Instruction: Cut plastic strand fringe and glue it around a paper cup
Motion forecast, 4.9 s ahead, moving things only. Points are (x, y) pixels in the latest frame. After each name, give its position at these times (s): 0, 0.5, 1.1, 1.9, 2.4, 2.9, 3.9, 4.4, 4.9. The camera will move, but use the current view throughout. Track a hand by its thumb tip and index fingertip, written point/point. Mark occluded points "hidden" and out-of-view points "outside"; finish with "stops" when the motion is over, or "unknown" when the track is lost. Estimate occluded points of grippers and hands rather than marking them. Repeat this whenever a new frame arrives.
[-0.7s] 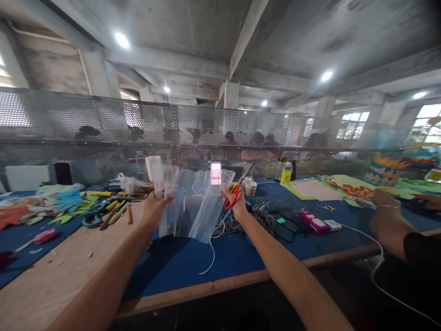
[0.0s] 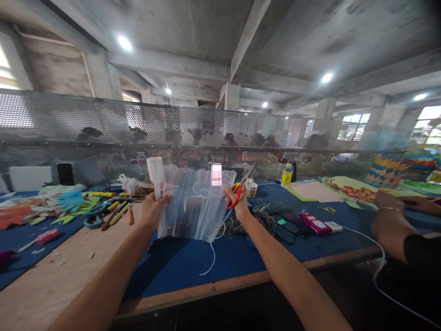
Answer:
translucent ribbed plastic sheet: (194, 203) (191, 198) (190, 197) (190, 198) (189, 198) (191, 199) (198, 194) (197, 192) (198, 191)
left hand: (173, 196)/(168, 195) (166, 194)/(161, 192) (162, 191)/(159, 191) (162, 188)/(162, 191) (160, 189)/(161, 191) (165, 191)/(152, 186) (208, 220)/(217, 215) (199, 206)/(206, 198) (196, 202)/(195, 198)

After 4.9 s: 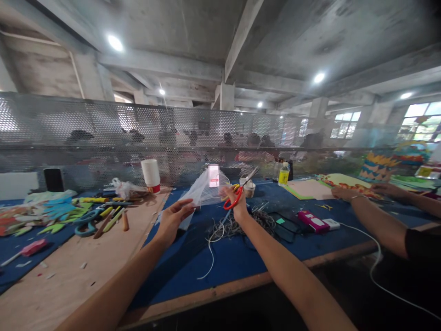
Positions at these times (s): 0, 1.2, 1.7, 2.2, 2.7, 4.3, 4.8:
translucent ribbed plastic sheet: (196, 193) (192, 196) (192, 196) (191, 197) (190, 197) (178, 187) (175, 184)
red and yellow scissors: (238, 191) (224, 197) (222, 198) (217, 203) (217, 203) (209, 209) (206, 212)
left hand: (194, 205)/(193, 201) (192, 207)/(194, 205) (192, 208)/(193, 203) (192, 207)/(194, 203) (199, 211)/(200, 210) (183, 188)/(181, 188) (173, 187)/(171, 188)
right hand: (224, 187)/(229, 191) (212, 197)/(215, 200) (209, 200)/(212, 203) (204, 208)/(206, 210) (204, 206)/(208, 211) (199, 211)/(205, 212) (198, 216)/(206, 217)

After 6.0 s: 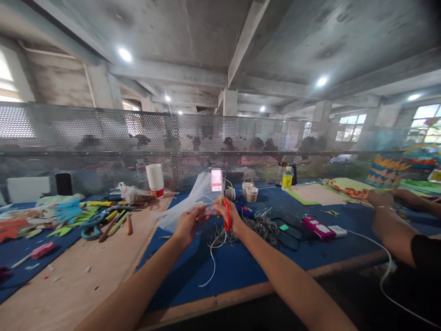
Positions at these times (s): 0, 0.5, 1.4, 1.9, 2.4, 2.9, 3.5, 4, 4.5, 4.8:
translucent ribbed plastic sheet: (191, 201) (187, 194) (190, 196) (191, 197) (190, 201) (189, 200) (182, 195) stops
red and yellow scissors: (225, 204) (230, 209) (234, 225) (234, 230) (234, 230) (232, 228) (237, 221) (240, 204) (241, 201) (225, 197)
left hand: (205, 207)/(205, 207) (189, 200)/(188, 197) (194, 202)/(194, 201) (199, 204)/(198, 202) (202, 209)/(202, 204) (201, 206)/(201, 205) (190, 201)/(190, 201) (188, 201)/(187, 200) (190, 203)/(190, 202) (193, 205)/(193, 205)
right hand: (212, 203)/(214, 205) (221, 205)/(227, 208) (231, 229)/(234, 220) (218, 202)/(219, 198) (215, 205)/(215, 205) (232, 227)/(235, 220) (239, 223)/(239, 224) (238, 205)/(240, 203) (240, 201)/(242, 199) (223, 199)/(227, 196)

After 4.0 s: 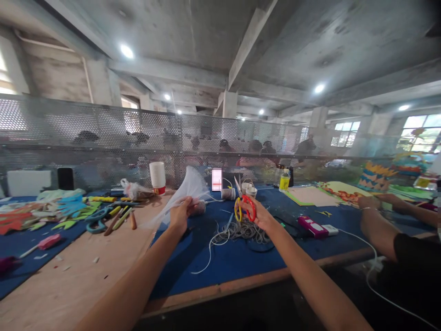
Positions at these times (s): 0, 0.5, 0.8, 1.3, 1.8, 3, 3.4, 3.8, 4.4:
red and yellow scissors: (243, 201) (245, 198) (231, 194) (204, 206) (212, 207) (227, 206) (221, 214) (218, 218) (219, 217)
left hand: (192, 198)/(191, 198) (193, 200)/(194, 199) (197, 202)/(197, 202) (201, 204)/(202, 205) (201, 202)/(200, 203) (199, 200)/(199, 199) (185, 194)/(184, 193) (183, 193)/(183, 192) (188, 195)/(187, 192)
right hand: (240, 203)/(241, 201) (242, 199)/(244, 198) (227, 196)/(230, 194) (197, 213)/(205, 204) (207, 210)/(206, 206) (214, 206)/(219, 207) (210, 214)/(216, 218) (208, 220)/(218, 224) (208, 219)/(218, 223)

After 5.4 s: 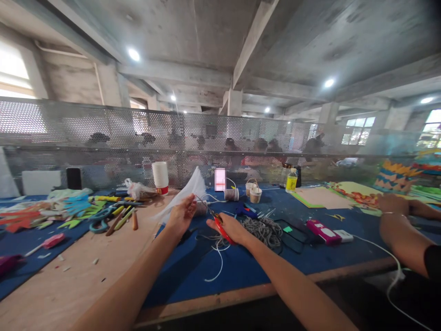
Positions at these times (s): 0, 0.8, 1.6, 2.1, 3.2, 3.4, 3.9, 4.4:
left hand: (193, 197)/(190, 196) (199, 199)/(196, 196) (201, 200)/(198, 198) (201, 200)/(200, 198) (195, 197)/(191, 189) (196, 197)/(191, 187) (200, 197)/(191, 184) (201, 198)/(191, 184)
right hand: (207, 223)/(217, 226) (205, 220)/(214, 227) (203, 220)/(211, 235) (204, 220)/(211, 233) (206, 218)/(215, 231) stops

